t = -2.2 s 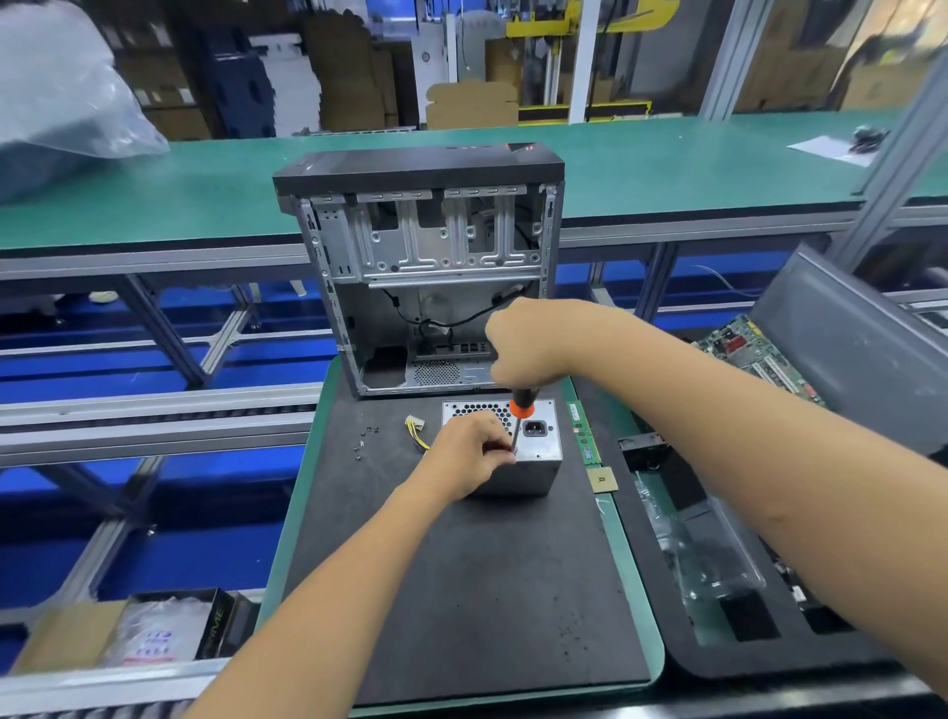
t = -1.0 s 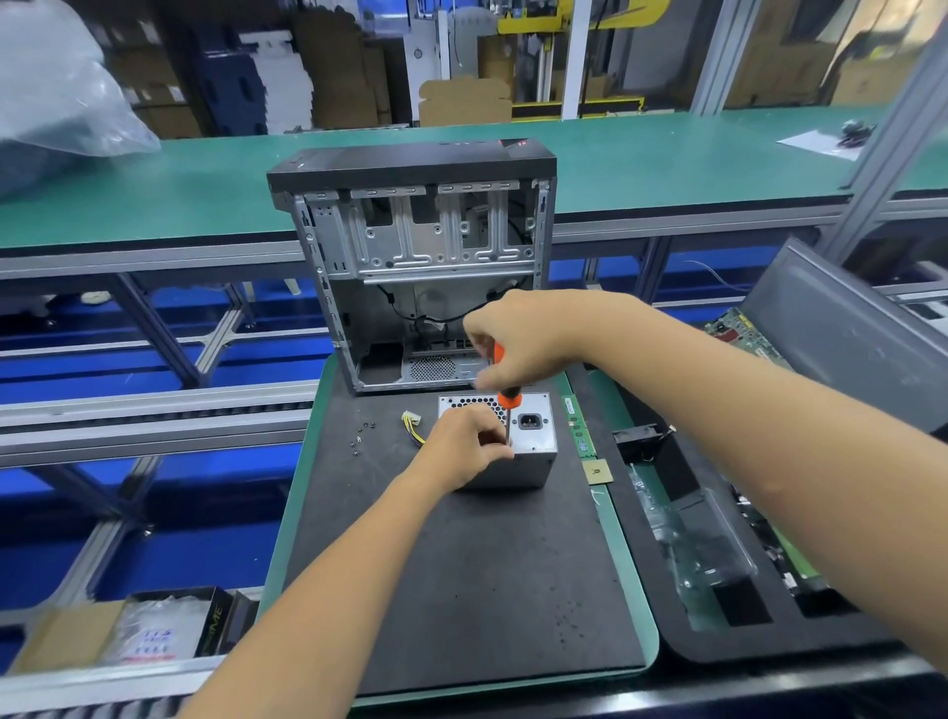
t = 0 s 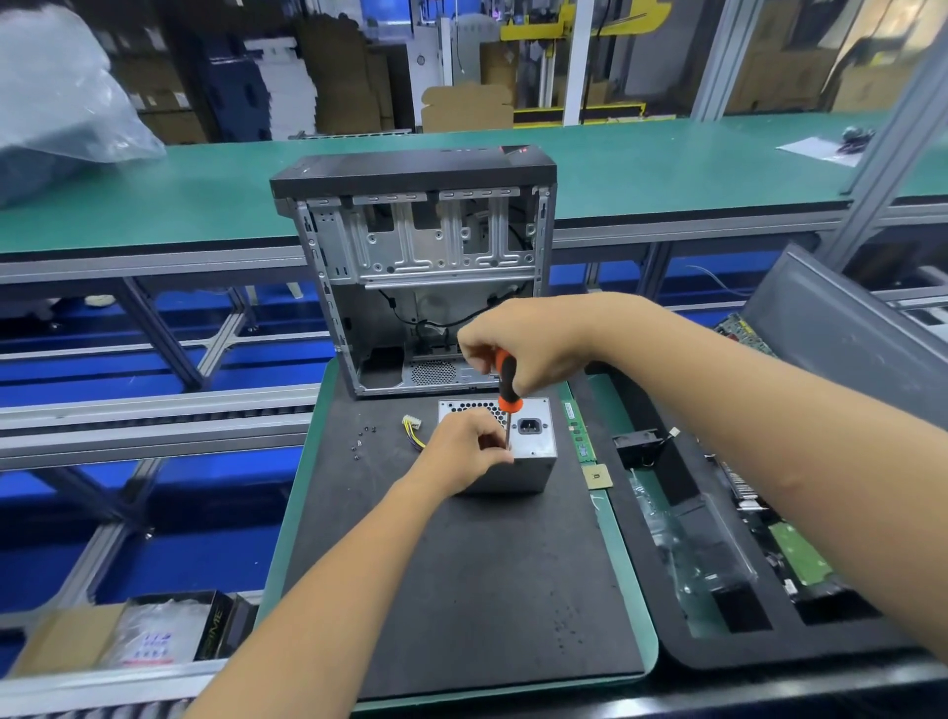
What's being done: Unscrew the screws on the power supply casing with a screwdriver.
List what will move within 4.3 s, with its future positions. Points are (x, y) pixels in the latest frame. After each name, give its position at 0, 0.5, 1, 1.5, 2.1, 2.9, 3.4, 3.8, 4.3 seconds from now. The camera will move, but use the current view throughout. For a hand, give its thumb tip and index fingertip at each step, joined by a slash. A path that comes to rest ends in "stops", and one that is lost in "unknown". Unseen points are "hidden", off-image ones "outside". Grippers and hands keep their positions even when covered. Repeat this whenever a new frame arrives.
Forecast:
right hand: (514, 380)/(491, 367) (493, 391)/(469, 377) (519, 367)/(497, 368) (486, 370)/(485, 362) (512, 381)/(490, 365) (524, 382)/(503, 369) (512, 384)/(496, 367) (500, 390)/(496, 372) (490, 378)/(516, 372)

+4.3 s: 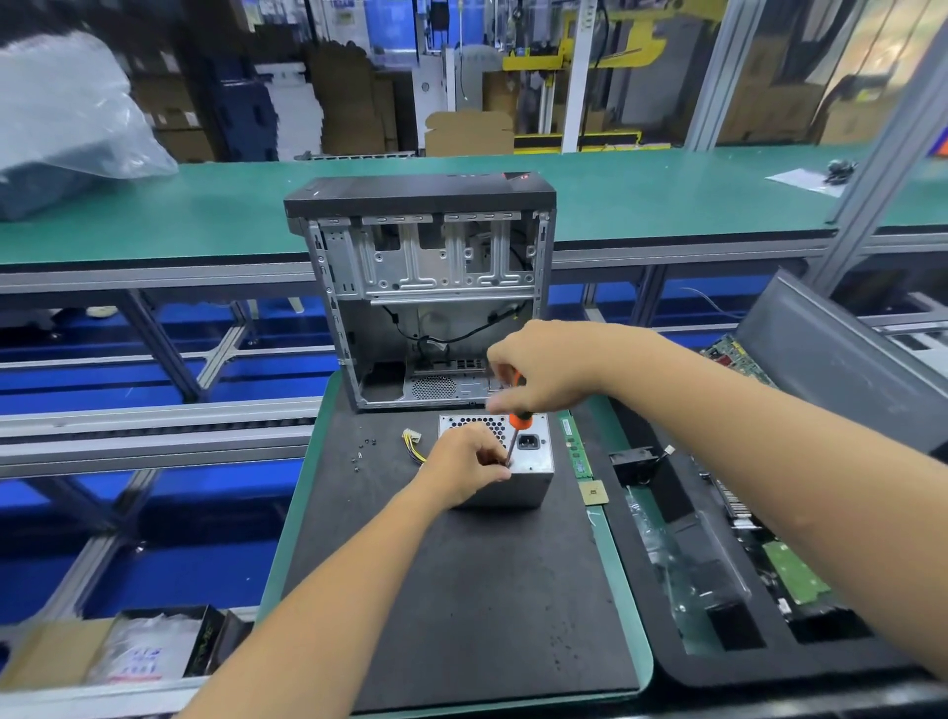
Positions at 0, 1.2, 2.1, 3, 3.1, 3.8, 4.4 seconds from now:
orange and black screwdriver: (520, 418) (519, 416) (525, 416) (451, 394) (440, 390) (418, 404) (461, 370)
small screw: (507, 467) (505, 466) (508, 465) (358, 414) (356, 435) (356, 458) hidden
left hand: (507, 472)/(506, 466) (506, 471)/(504, 464) (510, 469)/(501, 466) (356, 418)/(359, 414) (353, 437)/(355, 435) (336, 461)/(349, 465) (384, 385)/(390, 362)
right hand: (492, 391)/(517, 386) (484, 376)/(530, 378) (496, 373)/(534, 374) (468, 405)/(474, 401) (456, 400)/(462, 393) (431, 421)/(438, 412) (476, 376)/(477, 366)

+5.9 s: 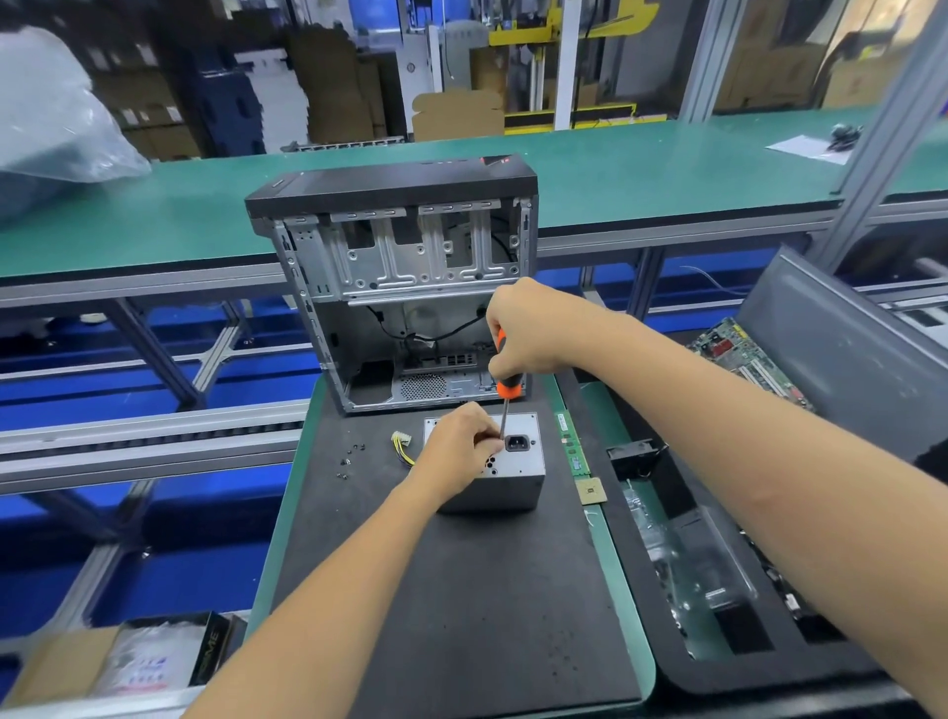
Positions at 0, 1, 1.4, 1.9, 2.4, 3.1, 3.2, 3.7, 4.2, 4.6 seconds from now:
orange and black screwdriver: (508, 388) (490, 386) (494, 385) (492, 386) (493, 388) (484, 389) (490, 384) (502, 383) (498, 384) (507, 385)
right hand: (501, 362)/(522, 343) (467, 373)/(478, 351) (473, 350)/(473, 336) (470, 332)/(497, 341) (471, 334)/(484, 345) (479, 369)/(464, 359) (443, 350)/(480, 345) (482, 327)/(500, 331) (475, 336)/(482, 335) (490, 336)/(504, 336)

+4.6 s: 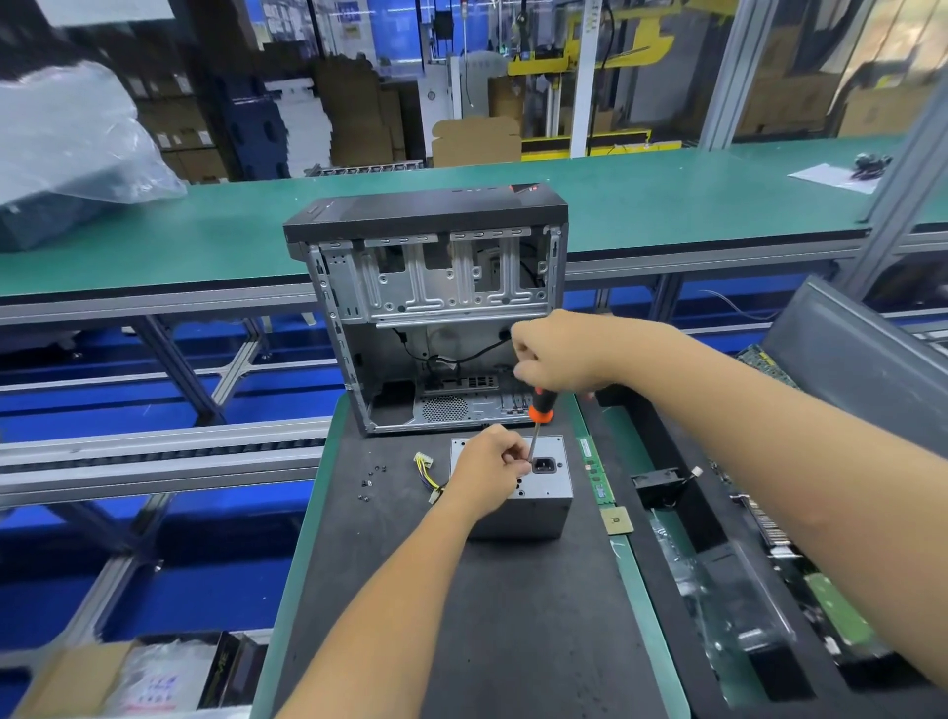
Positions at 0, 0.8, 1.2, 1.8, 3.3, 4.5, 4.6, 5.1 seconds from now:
right hand: (524, 363)/(538, 363) (534, 396)/(520, 377) (526, 391)/(526, 380) (530, 389)/(532, 376) (506, 389)/(519, 374) (510, 358)/(538, 367) (537, 377)/(522, 366) (545, 387)/(524, 392)

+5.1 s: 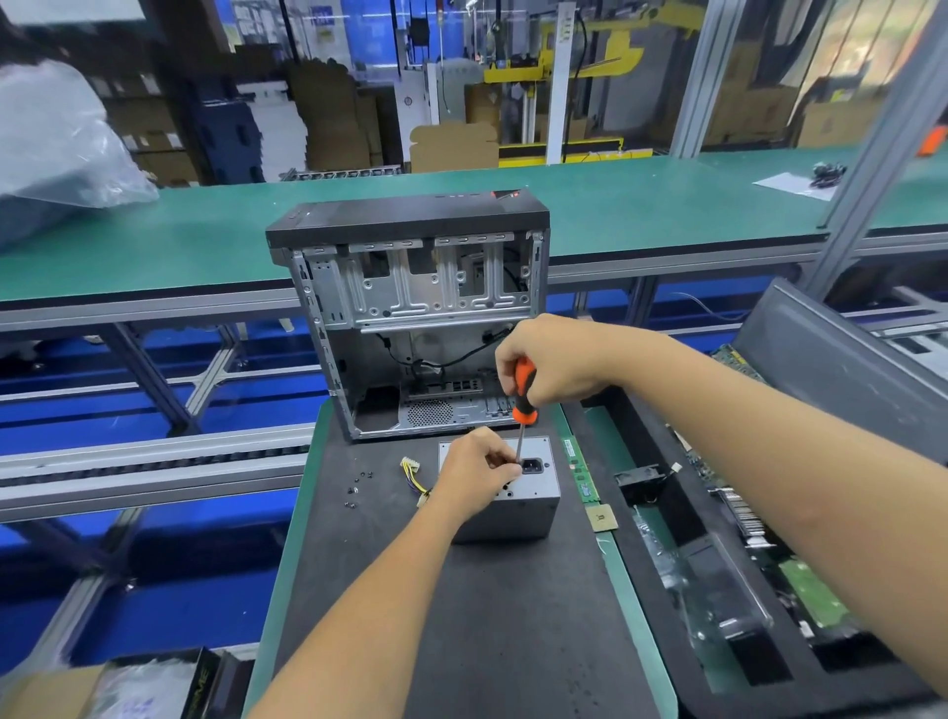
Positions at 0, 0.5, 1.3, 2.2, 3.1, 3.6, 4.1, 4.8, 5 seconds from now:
orange and black screwdriver: (524, 412) (542, 409) (417, 409) (375, 448) (414, 415) (551, 399) (575, 416) (558, 416) (562, 415)
small screw: (518, 464) (521, 463) (364, 471) (351, 493) hidden hidden hidden hidden hidden
left hand: (515, 468)/(519, 467) (504, 462)/(511, 467) (359, 468)/(358, 474) (340, 504)/(353, 502) (329, 469)/(340, 464) (530, 429)/(528, 429) (548, 461)/(548, 465) (541, 460)/(542, 465) (548, 461)/(543, 466)
right hand: (532, 388)/(511, 393) (532, 367)/(535, 380) (431, 395)/(433, 389) (389, 442)/(381, 441) (415, 411)/(420, 408) (555, 372)/(566, 369) (566, 388)/(585, 376) (544, 388)/(560, 379) (548, 389)/(563, 383)

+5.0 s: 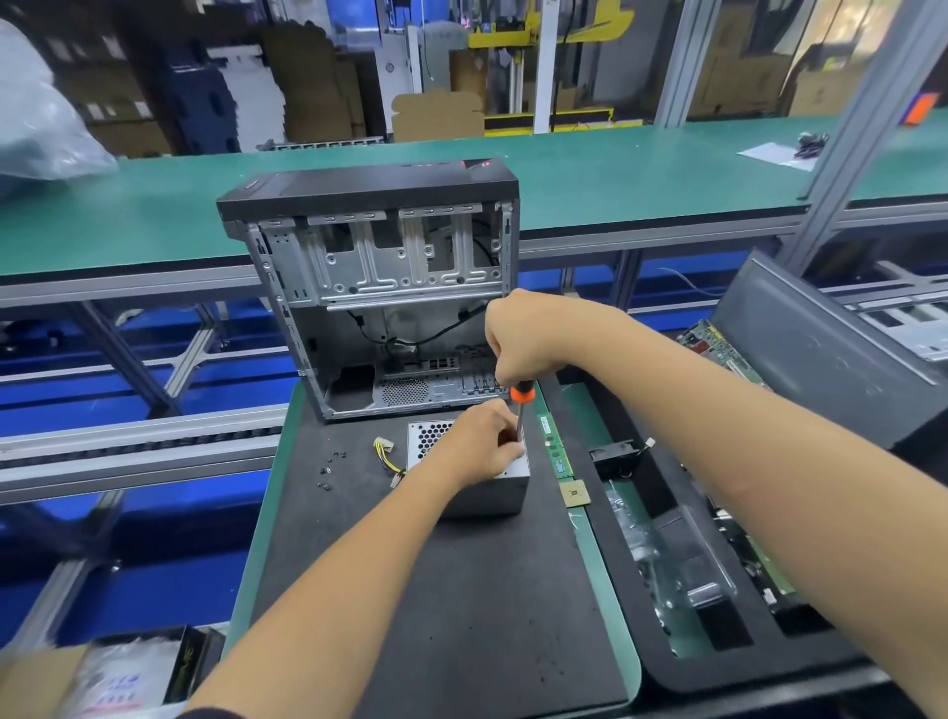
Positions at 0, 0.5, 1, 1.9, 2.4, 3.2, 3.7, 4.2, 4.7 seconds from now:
right hand: (510, 366)/(524, 360) (486, 366)/(503, 357) (446, 339)/(506, 348) (514, 371)/(501, 341) (498, 345)/(513, 346) (534, 363)/(508, 359) (520, 361)/(501, 357) (511, 356)/(497, 350) (512, 361)/(495, 352)

